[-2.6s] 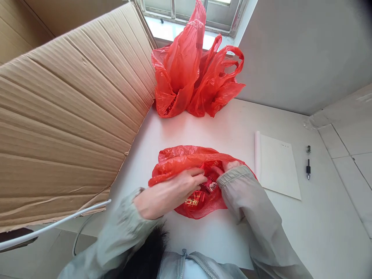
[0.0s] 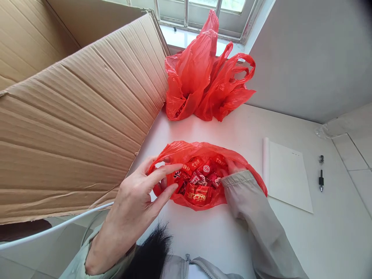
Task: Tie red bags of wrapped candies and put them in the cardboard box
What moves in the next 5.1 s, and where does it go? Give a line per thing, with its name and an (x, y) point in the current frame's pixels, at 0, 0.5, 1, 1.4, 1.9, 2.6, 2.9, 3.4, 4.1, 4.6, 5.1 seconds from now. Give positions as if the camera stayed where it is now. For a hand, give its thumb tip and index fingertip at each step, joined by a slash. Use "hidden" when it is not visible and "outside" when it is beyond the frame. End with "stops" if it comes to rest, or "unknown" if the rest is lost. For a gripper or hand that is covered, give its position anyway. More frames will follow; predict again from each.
left hand: (173, 181)/(183, 168) (164, 186)/(172, 168) (166, 186)/(171, 162) (168, 184)/(170, 160) (165, 183)/(169, 163) (159, 182)/(160, 157) (160, 182)/(162, 158) (161, 181)/(163, 158) (163, 181)/(165, 156) (160, 182)/(161, 157) (159, 182)/(163, 157)

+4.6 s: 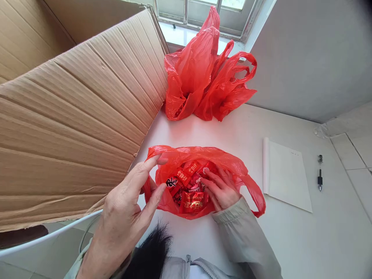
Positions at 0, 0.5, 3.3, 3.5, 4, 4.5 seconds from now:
red plastic bag of wrapped candies: (198, 181) (200, 181) (201, 165) stops
left hand: (160, 185)/(161, 159) (160, 184)/(164, 159) (177, 163)/(181, 138) (175, 163)/(183, 143) (177, 165)/(181, 141) (172, 164)/(178, 138)
right hand: (205, 186)/(199, 180) (201, 203)/(197, 197) (219, 157)/(221, 154) (224, 161)/(226, 158) (223, 162)/(226, 158) (224, 177)/(219, 173)

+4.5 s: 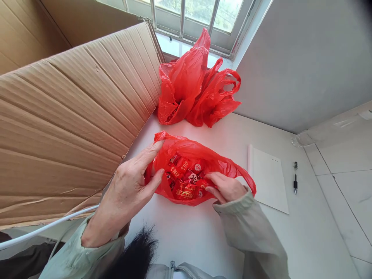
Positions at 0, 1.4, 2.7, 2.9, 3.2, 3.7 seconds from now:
red plastic bag of wrapped candies: (191, 170) (189, 179) (187, 173) (188, 173) (186, 176) (171, 170)
small red candy packet: (203, 184) (210, 147) stops
left hand: (161, 167)/(168, 142) (154, 193)/(165, 159) (153, 178)/(156, 149) (152, 177)/(152, 148) (148, 175)/(148, 145) (148, 175)/(154, 127)
right hand: (211, 182)/(207, 178) (216, 178)/(215, 176) (195, 183)/(189, 182) (209, 198)/(195, 187) (235, 192)/(237, 190) (199, 171)/(197, 161)

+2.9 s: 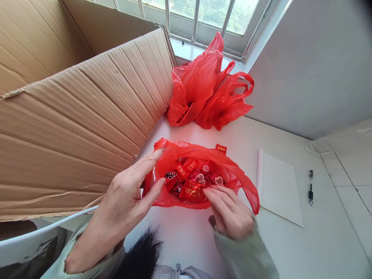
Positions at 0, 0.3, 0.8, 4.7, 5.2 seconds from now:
red plastic bag of wrapped candies: (198, 175) (196, 177) (185, 172) hidden hidden
left hand: (163, 177)/(164, 149) (161, 175)/(160, 145) (166, 175)/(171, 129) unknown
right hand: (218, 202)/(204, 189) (245, 197)/(247, 195) (213, 174)/(210, 164) unknown

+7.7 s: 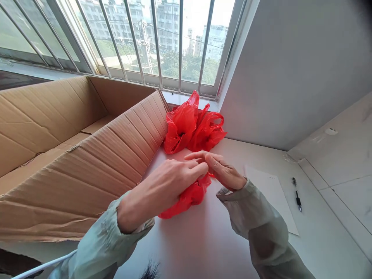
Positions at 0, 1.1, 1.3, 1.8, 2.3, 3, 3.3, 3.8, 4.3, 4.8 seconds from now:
red plastic bag of wrapped candies: (187, 198) (192, 201) (191, 200) (190, 200) (190, 203) (191, 207) (192, 208) (191, 209) (191, 210) (190, 217)
left hand: (200, 179)/(201, 188) (153, 196)/(151, 204) (154, 197)/(150, 206) (155, 195)/(147, 210) (179, 220)/(176, 201) (182, 180)/(183, 195) (191, 191)/(194, 176) (193, 186)/(188, 205) (192, 191)/(199, 194) (191, 192)/(197, 192)
right hand: (207, 155)/(190, 158) (224, 176)/(218, 176) (223, 177)/(219, 178) (224, 176)/(219, 176) (210, 189)/(207, 174) (202, 177)/(200, 176) (195, 189)/(196, 190) (199, 187)/(191, 182) (212, 189)/(205, 189) (215, 182)/(214, 177)

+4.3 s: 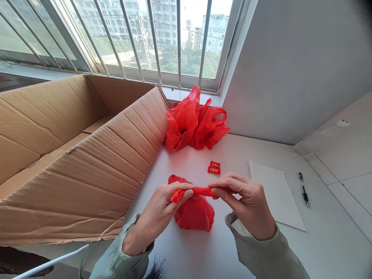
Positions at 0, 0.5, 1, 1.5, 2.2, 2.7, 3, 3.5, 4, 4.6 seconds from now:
red plastic bag of wrapped candies: (194, 209) (193, 216) (190, 213) (188, 208) (187, 209) (184, 216) (188, 213) (187, 211) (192, 216) (182, 218)
left hand: (195, 190)/(201, 193) (194, 191)/(200, 191) (186, 190)/(190, 182) (178, 204)/(185, 199) (180, 196)/(182, 191) (187, 202)/(193, 211) (185, 192)/(186, 210) (190, 207)/(190, 208) (188, 207)/(194, 210) (179, 208)/(187, 209)
right hand: (215, 187)/(208, 188) (218, 180)/(217, 175) (200, 199)/(199, 184) (196, 186)/(197, 191) (194, 188)/(193, 190) (183, 204)/(175, 203) (200, 188)/(193, 188) (205, 224)/(203, 229) (192, 199)/(184, 202) (195, 198)/(191, 202)

